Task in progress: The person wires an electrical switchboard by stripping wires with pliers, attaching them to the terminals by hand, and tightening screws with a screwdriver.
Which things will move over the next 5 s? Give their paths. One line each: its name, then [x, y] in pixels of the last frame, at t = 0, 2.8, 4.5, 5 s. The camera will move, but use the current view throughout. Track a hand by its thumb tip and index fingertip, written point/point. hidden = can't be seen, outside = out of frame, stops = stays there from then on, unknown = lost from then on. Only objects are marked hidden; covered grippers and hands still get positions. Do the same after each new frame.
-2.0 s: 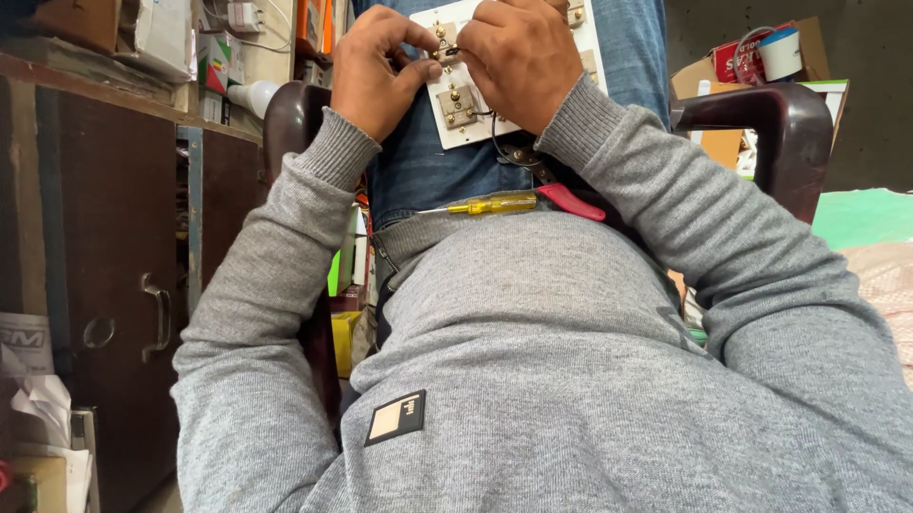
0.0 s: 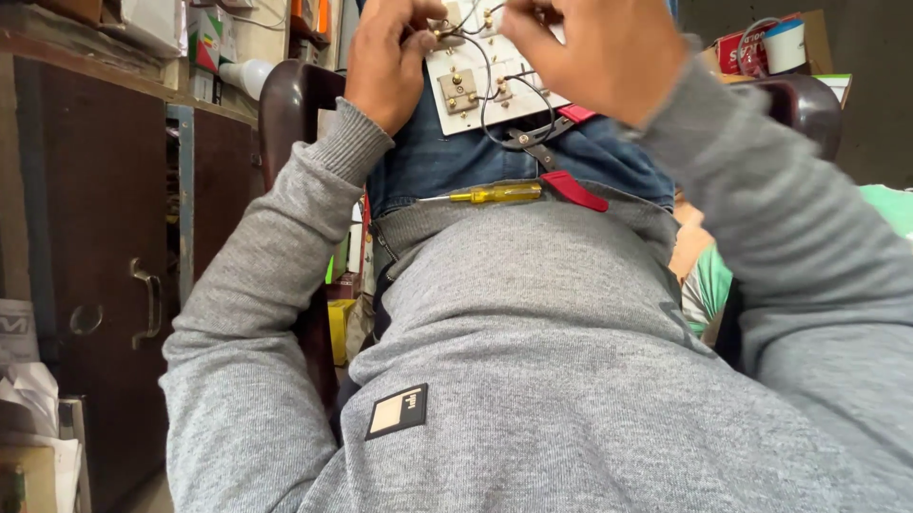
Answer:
white electrical switchboard: [502, 54] [468, 55] [468, 41] [468, 41]
long black wire: [482, 60] [460, 83] [423, 88] [432, 117]
left hand: [430, 34]/[431, 23] [417, 41]/[407, 7] [401, 115]/[410, 120] [432, 142]/[416, 127]

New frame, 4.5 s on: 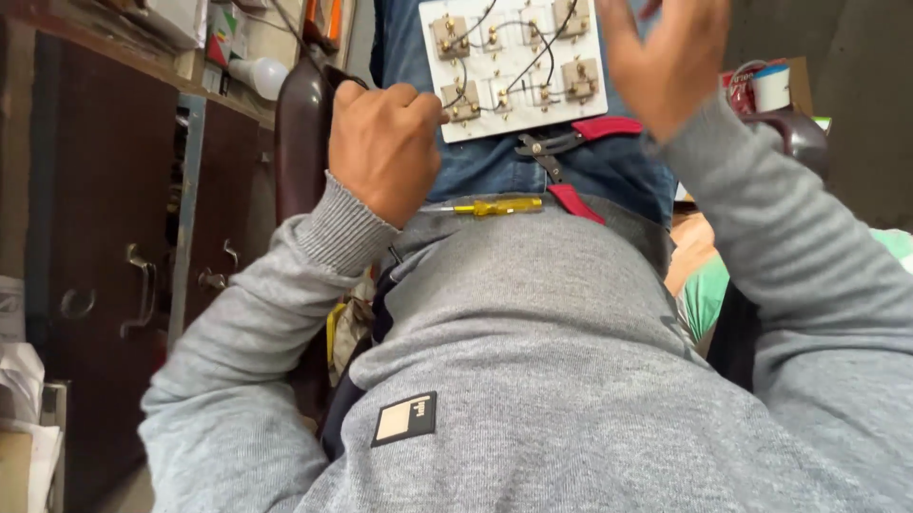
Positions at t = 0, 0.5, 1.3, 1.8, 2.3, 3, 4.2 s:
red-handled wire stripper pliers: [564, 160] [556, 159] [625, 135] [538, 129] [514, 124] [512, 124] [573, 74]
long black wire: [456, 88] [460, 118] [455, 75] [460, 99] [463, 98] [460, 82] [453, 75]
left hand: [433, 112]/[441, 118] [457, 142]/[443, 126] [461, 114]/[441, 90] [453, 108]/[447, 105] [455, 110]/[450, 108] [449, 94]/[459, 80] [471, 81]/[471, 55]
right hand: [598, 37]/[622, 28] [564, 205]/[555, 125] [620, 187]/[615, 99] [559, 164]/[522, 126] [535, 159]/[505, 131] [529, 164]/[508, 75] [575, 118]/[586, 31]

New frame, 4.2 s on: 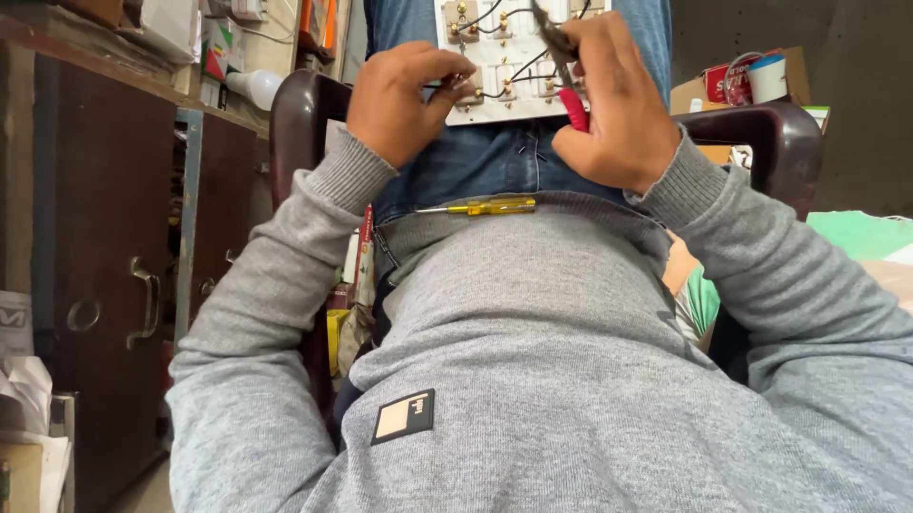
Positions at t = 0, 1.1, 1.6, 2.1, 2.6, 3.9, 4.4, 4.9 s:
red-handled wire stripper pliers: [564, 78] [534, 46] [545, 169] [565, 173] stops
long black wire: [445, 83] [475, 21] [445, 12] hidden hidden [504, 23] [496, 26] [492, 26]
left hand: [463, 88]/[462, 62] [529, 35]/[480, 22] outside/[432, 8] outside [422, 34]/[415, 29] [458, 30]/[476, 11] [450, 36]/[447, 22] [456, 39]/[447, 23]
right hand: [568, 122]/[575, 36] [551, 83]/[550, 21] [546, 195]/[546, 126] [524, 5]/[532, 24] unknown

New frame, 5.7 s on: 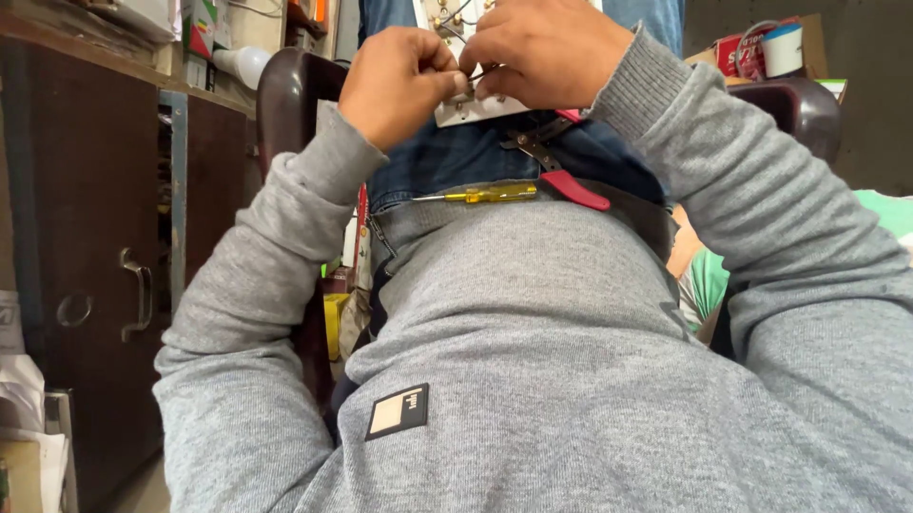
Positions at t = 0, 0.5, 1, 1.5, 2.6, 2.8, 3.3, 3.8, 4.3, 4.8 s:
white electrical switchboard: [499, 51] [499, 51] [499, 51] [499, 51] [491, 44] [482, 44] [456, 59] [454, 60] [453, 63] [439, 119]
yellow screwdriver: [488, 192] [488, 192] [488, 192] [488, 192] [467, 138] [500, 64] [448, 77] [447, 73] [450, 76] hidden
long black wire: [476, 76] [453, 91] [448, 88] [445, 88] [491, 60] [461, 78] [453, 84] [452, 81] [454, 85] hidden
left hand: [462, 80]/[448, 83] [447, 96]/[447, 83] [445, 100]/[446, 76] [446, 107]/[433, 83] [441, 100]/[427, 72] [443, 96]/[435, 76] [441, 96]/[435, 78] [441, 96]/[436, 80] [440, 97]/[436, 81] [437, 99]/[428, 90]
right hand: [479, 85]/[476, 66] [470, 87]/[484, 88] [463, 86]/[473, 86] [454, 92]/[472, 91] [508, 142]/[484, 133] [503, 73]/[503, 54] [477, 65]/[475, 61] [459, 65]/[476, 58] [471, 68]/[491, 58] [445, 83]/[450, 70]

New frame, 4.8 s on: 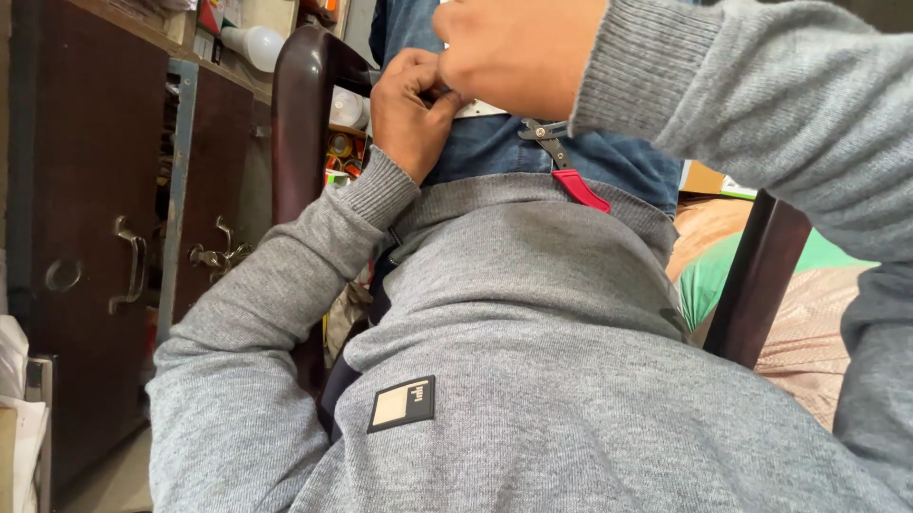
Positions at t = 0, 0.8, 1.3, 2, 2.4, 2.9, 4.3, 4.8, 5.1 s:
white electrical switchboard: [482, 108] [501, 80] [482, 105] [512, 94] [508, 97] [464, 112] [484, 106] [471, 114] [476, 91]
right hand: [481, 75]/[489, 62] [504, 69]/[508, 64] [472, 72]/[475, 54] [499, 58]/[501, 53] [494, 63]/[493, 49] [489, 85]/[498, 80] [472, 75]/[474, 63] [457, 89]/[464, 75] [484, 85]/[501, 68]

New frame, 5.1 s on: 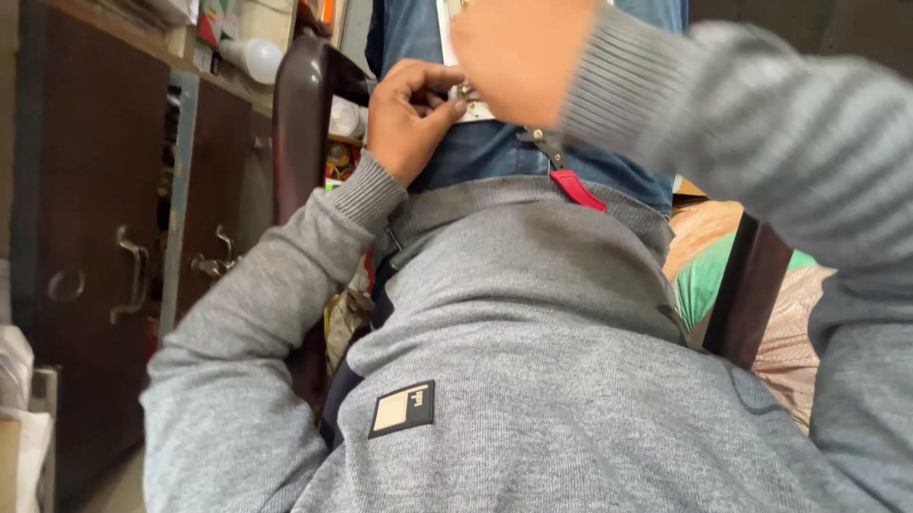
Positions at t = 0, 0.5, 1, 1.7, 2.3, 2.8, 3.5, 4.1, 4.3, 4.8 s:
white electrical switchboard: [471, 94] [584, 46] stops
yellow screwdriver: hidden [496, 192] [540, 180] stops
red-handled wire stripper pliers: [559, 162] [567, 160] [574, 157] [712, 126] [696, 91] [687, 92] [760, 36] [700, 62] [686, 49] [754, 41]
long black wire: hidden [508, 67] [588, 20] [605, 65] [613, 60] [613, 62] [546, 3] outside outside outside
left hand: [455, 101]/[452, 80] [506, 26]/[550, 9] [523, 55]/[523, 46] [626, 48]/[624, 41] [618, 36]/[613, 30] [633, 29]/[624, 27] [551, 80]/[557, 90] [604, 55]/[607, 47] [596, 61]/[591, 33] [564, 40]/[593, 16]
right hand: [478, 88]/[495, 71] [530, 184]/[539, 164] [593, 215]/[581, 110] [702, 161]/[697, 106] [692, 135]/[688, 76] [685, 129]/[684, 94] [753, 38]/outside [674, 93]/[681, 3] [649, 100]/[656, 15] [700, 99]/[708, 23]

